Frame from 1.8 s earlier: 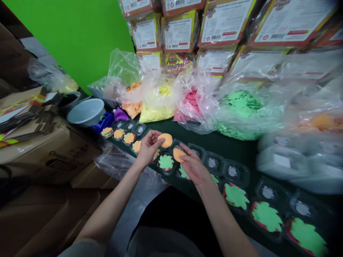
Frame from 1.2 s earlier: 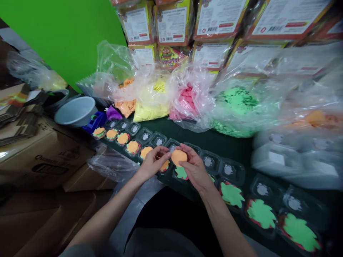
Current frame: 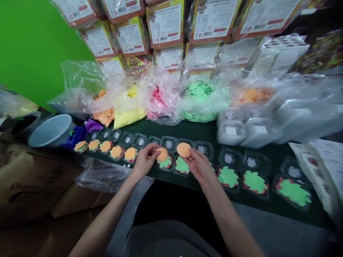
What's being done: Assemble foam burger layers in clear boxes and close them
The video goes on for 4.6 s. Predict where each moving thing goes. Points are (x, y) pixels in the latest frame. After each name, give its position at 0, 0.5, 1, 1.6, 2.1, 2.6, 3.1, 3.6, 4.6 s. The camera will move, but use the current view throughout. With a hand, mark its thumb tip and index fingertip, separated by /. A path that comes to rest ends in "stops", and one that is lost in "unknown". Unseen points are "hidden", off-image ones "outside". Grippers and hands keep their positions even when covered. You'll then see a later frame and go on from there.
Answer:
orange foam bun disc: (184, 150) (182, 156) (183, 163) stops
stack of orange foam discs: hidden hidden hidden hidden hidden (253, 67) (255, 76) (263, 72) (250, 189)
left hand: (162, 150)/(161, 149) (171, 151)/(171, 149) (183, 169)/(187, 170) (233, 101)/(239, 96) (255, 93)/(252, 90) (263, 71)/(258, 69) (260, 68)/(263, 68) (267, 71)/(262, 73) (201, 172)/(213, 168)
right hand: (189, 148)/(191, 149) (188, 152)/(187, 152) (208, 154)/(205, 151) (228, 144)/(220, 141) (249, 139)/(234, 137) (278, 79)/(276, 81) (269, 61)/(259, 63) unknown

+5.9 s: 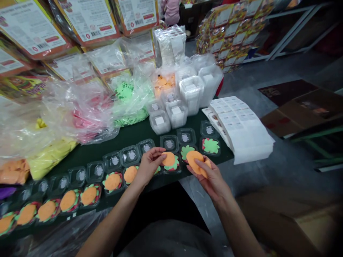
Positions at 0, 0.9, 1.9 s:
orange foam bun disc: hidden (190, 158) (202, 149)
stack of orange foam discs: (198, 163) (197, 164) (215, 155)
left hand: (168, 153)/(165, 150) (187, 155)/(184, 154) (207, 144)/(203, 145)
right hand: (195, 159)/(198, 156) (193, 160)/(195, 155) (209, 149)/(209, 145)

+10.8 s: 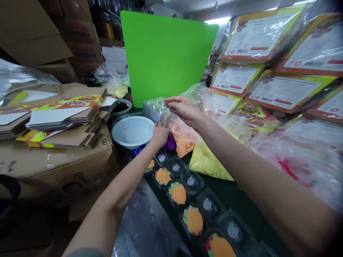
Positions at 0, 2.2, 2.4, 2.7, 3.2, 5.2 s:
purple cloth: (169, 141) outside outside outside outside (121, 186)
right hand: (168, 105)/(164, 101) outside outside outside outside outside

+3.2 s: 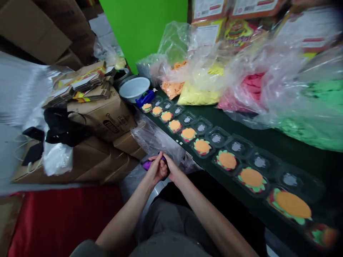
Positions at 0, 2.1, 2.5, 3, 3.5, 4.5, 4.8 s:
orange foam bun disc: (252, 178) (252, 178) (252, 178) (252, 178) (252, 178) (254, 185) (248, 191)
clear clamshell burger box: (252, 180) (252, 180) (252, 180) (252, 180) (252, 180) (255, 186) (247, 189)
purple cloth: (148, 165) (135, 126) (143, 123) stops
left hand: (164, 153)/(166, 169) (148, 122)/(144, 119) (188, 145)/(183, 128) (275, 144)/(291, 139) (188, 128)/(186, 120) (289, 170)/(301, 177) (252, 195)/(285, 200)
right hand: (165, 152)/(163, 157) (206, 183)/(199, 176) (256, 222)/(244, 202) (291, 229)/(269, 210) (272, 220)/(252, 206) (281, 217)/(262, 198) (285, 220)/(262, 200)

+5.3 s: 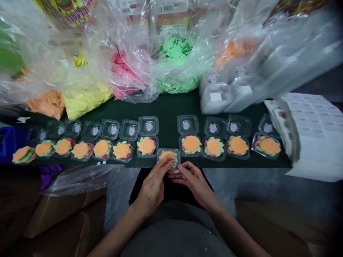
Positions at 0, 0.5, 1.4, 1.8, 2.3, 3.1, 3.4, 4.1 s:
orange foam bun disc: (168, 158) (170, 164) (169, 170) (174, 190) (175, 202) (167, 193) (169, 201) (168, 198)
clear clamshell burger box: (169, 159) (171, 166) (169, 172) (174, 192) (175, 203) (167, 194) (169, 201) (168, 199)
left hand: (162, 179)/(171, 165) (163, 186)/(167, 176) (165, 178)/(165, 172) (168, 199)/(170, 184) (168, 201)/(165, 195) (160, 182)/(159, 186) (164, 189)/(163, 191) (168, 185)/(167, 187)
right hand: (179, 165)/(180, 170) (174, 170)/(177, 167) (169, 180)/(173, 175) (172, 179)/(170, 179) (176, 191)/(176, 189) (169, 183)/(168, 181) (171, 193)/(174, 194) (163, 201)/(167, 189)

